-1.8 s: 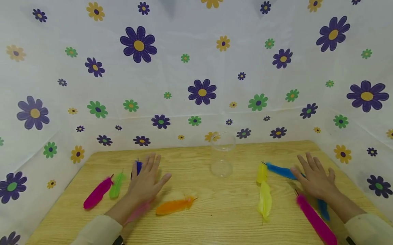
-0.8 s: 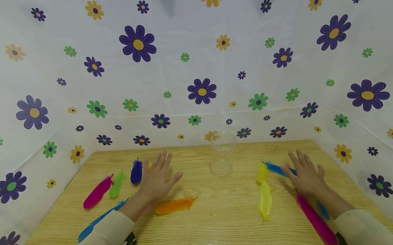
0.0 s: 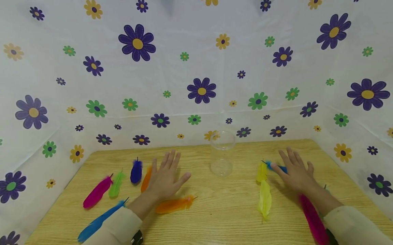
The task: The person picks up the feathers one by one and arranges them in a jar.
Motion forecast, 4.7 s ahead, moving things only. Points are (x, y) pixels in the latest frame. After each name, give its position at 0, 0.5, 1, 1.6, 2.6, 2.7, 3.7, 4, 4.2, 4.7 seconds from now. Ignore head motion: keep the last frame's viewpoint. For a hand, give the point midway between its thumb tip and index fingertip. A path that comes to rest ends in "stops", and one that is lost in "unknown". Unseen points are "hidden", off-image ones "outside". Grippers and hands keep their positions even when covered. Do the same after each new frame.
clear plastic jar: (222, 153) (222, 153) (222, 153) (222, 153) (222, 153) (222, 153) (219, 154) (216, 155) (216, 155) (212, 156)
magenta feather: (314, 220) hidden hidden (298, 224) (289, 223) (287, 223) (309, 211) stops

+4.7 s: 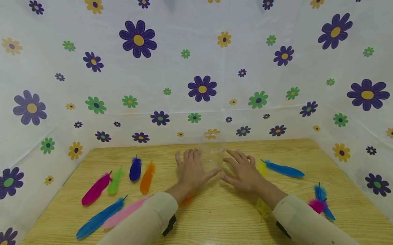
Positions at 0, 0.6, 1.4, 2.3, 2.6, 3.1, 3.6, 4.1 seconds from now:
clear plastic jar: (212, 154) (206, 157) (202, 158) stops
light blue feather: (284, 170) (284, 170) (284, 170) (284, 170) (272, 167) (275, 170) (274, 163) (273, 164)
left hand: (203, 157) (198, 164) (194, 164) stops
right hand: (215, 165) (218, 160) (227, 155) (257, 151) (266, 157) (272, 167) (276, 168) (278, 169)

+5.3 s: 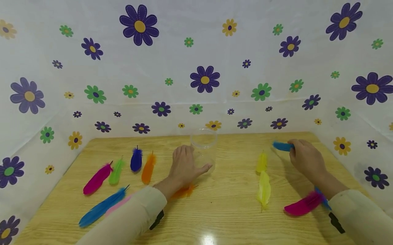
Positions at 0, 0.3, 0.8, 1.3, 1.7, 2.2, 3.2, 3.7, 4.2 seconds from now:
light blue feather: (284, 146) (285, 144) (280, 139) (276, 142) (275, 146) (273, 148) (268, 155) (265, 154) (261, 152)
right hand: (279, 145) (279, 141) (276, 136) (277, 138) (275, 139) (274, 138) (265, 138) (263, 140) (258, 139)

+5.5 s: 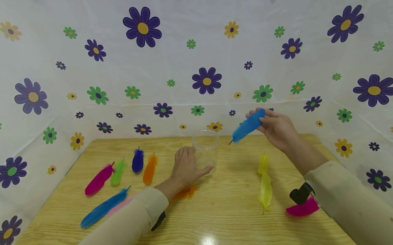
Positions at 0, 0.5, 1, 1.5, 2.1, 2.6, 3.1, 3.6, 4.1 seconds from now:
clear plastic jar: (206, 151) (206, 151) (211, 154) (216, 155) stops
light blue feather: (248, 126) (235, 117) (228, 125) (214, 162) stops
left hand: (197, 157) (197, 158) (203, 163) stops
right hand: (248, 113) (236, 104) (227, 112) (229, 118) (243, 122) (245, 131) (244, 149) (249, 153) (249, 160)

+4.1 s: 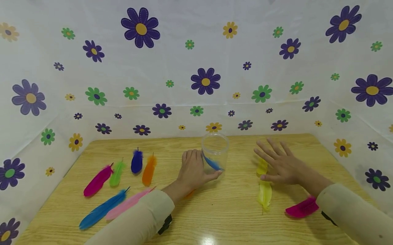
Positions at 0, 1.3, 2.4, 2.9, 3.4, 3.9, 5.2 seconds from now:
small yellow feather: (262, 167) (261, 166) hidden (266, 152) (263, 153) (260, 158) (250, 125)
right hand: (248, 160) (245, 161) (248, 149) (251, 142) (253, 139) (252, 143) (244, 112)

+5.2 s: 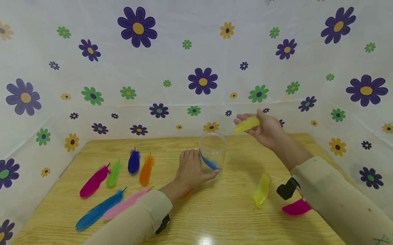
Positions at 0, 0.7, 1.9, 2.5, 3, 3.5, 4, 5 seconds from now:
small yellow feather: (247, 125) (231, 129) (212, 165) stops
right hand: (241, 112) (224, 116) (226, 120) (235, 126) (244, 133) (247, 144) (247, 157) (245, 183)

